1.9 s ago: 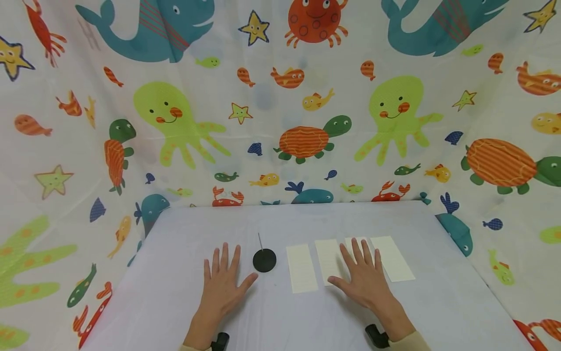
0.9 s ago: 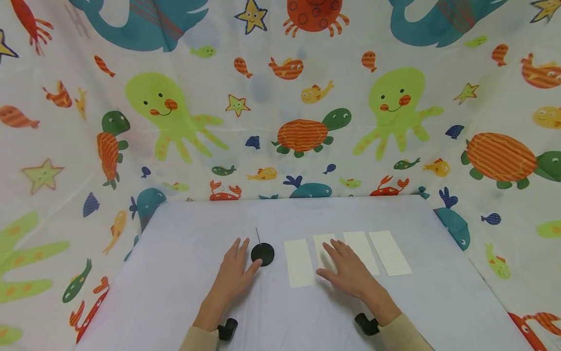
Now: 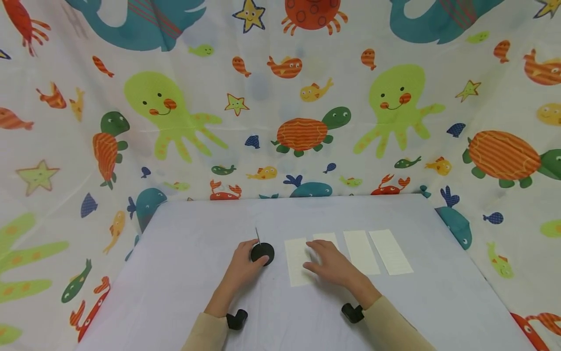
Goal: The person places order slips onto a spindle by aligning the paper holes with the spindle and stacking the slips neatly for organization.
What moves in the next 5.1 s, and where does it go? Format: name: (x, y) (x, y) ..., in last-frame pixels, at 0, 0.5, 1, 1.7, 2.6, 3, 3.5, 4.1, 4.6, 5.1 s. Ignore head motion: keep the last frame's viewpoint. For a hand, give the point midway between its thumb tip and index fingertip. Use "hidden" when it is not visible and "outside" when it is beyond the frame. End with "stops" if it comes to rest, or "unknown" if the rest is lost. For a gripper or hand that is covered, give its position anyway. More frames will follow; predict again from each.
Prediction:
white paper order slip: (298, 262) (298, 262) (298, 262) (297, 262) (297, 256) (297, 256) (293, 249) (287, 242) (279, 237) (270, 236)
left hand: (257, 251) (257, 251) (256, 253) (257, 253) (257, 252) (257, 252) (258, 251) (253, 249) (247, 232) (246, 218)
right hand: (301, 256) (300, 257) (299, 262) (298, 262) (296, 257) (295, 256) (293, 250) (287, 241) (279, 236) (270, 236)

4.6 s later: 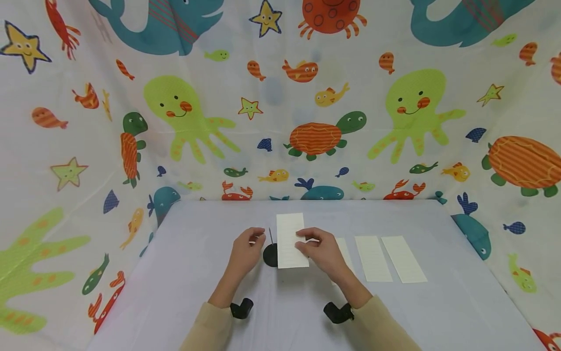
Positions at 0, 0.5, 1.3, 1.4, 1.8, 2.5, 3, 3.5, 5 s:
white paper order slip: (292, 241) (283, 240) (278, 245) (278, 245) (279, 244) (279, 245) (280, 252) (281, 261) (281, 269)
left hand: (259, 234) (258, 221) (261, 224) (262, 224) (262, 223) (263, 224) (264, 234) (264, 240) (267, 254)
right hand: (291, 240) (282, 239) (277, 244) (277, 244) (278, 243) (278, 246) (279, 254) (280, 265) (284, 278)

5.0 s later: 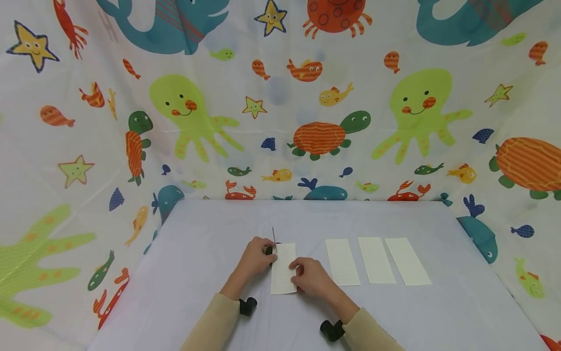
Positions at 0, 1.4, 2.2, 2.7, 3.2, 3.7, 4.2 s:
right hand: (286, 278) (320, 278) (341, 260) (340, 263) (340, 266) (339, 265) (338, 262)

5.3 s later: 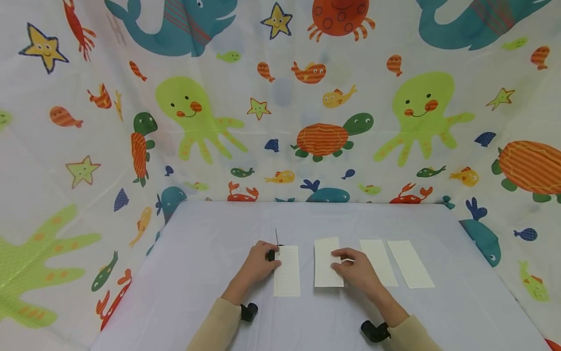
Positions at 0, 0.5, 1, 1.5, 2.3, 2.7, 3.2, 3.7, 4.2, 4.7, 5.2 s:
white paper order slip: (328, 262) (321, 262) (315, 259) (304, 253) (288, 247) (285, 246) (285, 248) (284, 247) (286, 259) (286, 267) (286, 269)
left hand: (274, 257) (273, 257) (267, 252) (265, 236) (267, 222) (269, 223) (270, 225) (269, 227) (270, 239) (271, 245) (271, 248)
right hand: (328, 261) (320, 261) (313, 258) (303, 253) (287, 246) (285, 246) (284, 247) (284, 248) (286, 261) (288, 272) (291, 278)

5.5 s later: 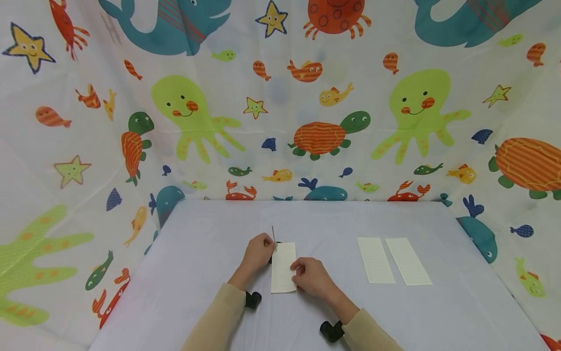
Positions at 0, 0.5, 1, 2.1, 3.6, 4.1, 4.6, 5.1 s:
right hand: (289, 277) (289, 277) (289, 277) (322, 276) (374, 260) (375, 262) stops

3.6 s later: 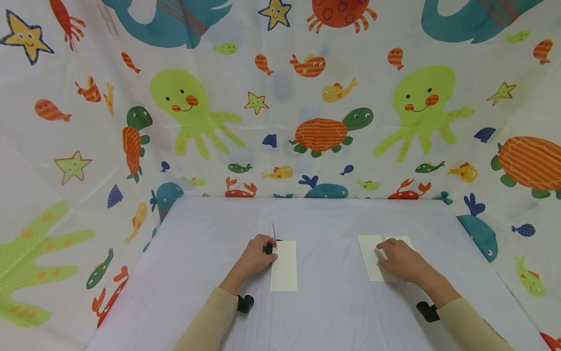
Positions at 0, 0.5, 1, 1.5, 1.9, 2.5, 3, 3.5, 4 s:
white paper order slip: (373, 258) (373, 259) (373, 259) (372, 262) (371, 261) (368, 260) (361, 254) (347, 255) (334, 249)
right hand: (375, 258) (375, 261) (376, 261) (376, 263) (374, 259) (368, 257) (362, 255) (347, 253) (334, 246)

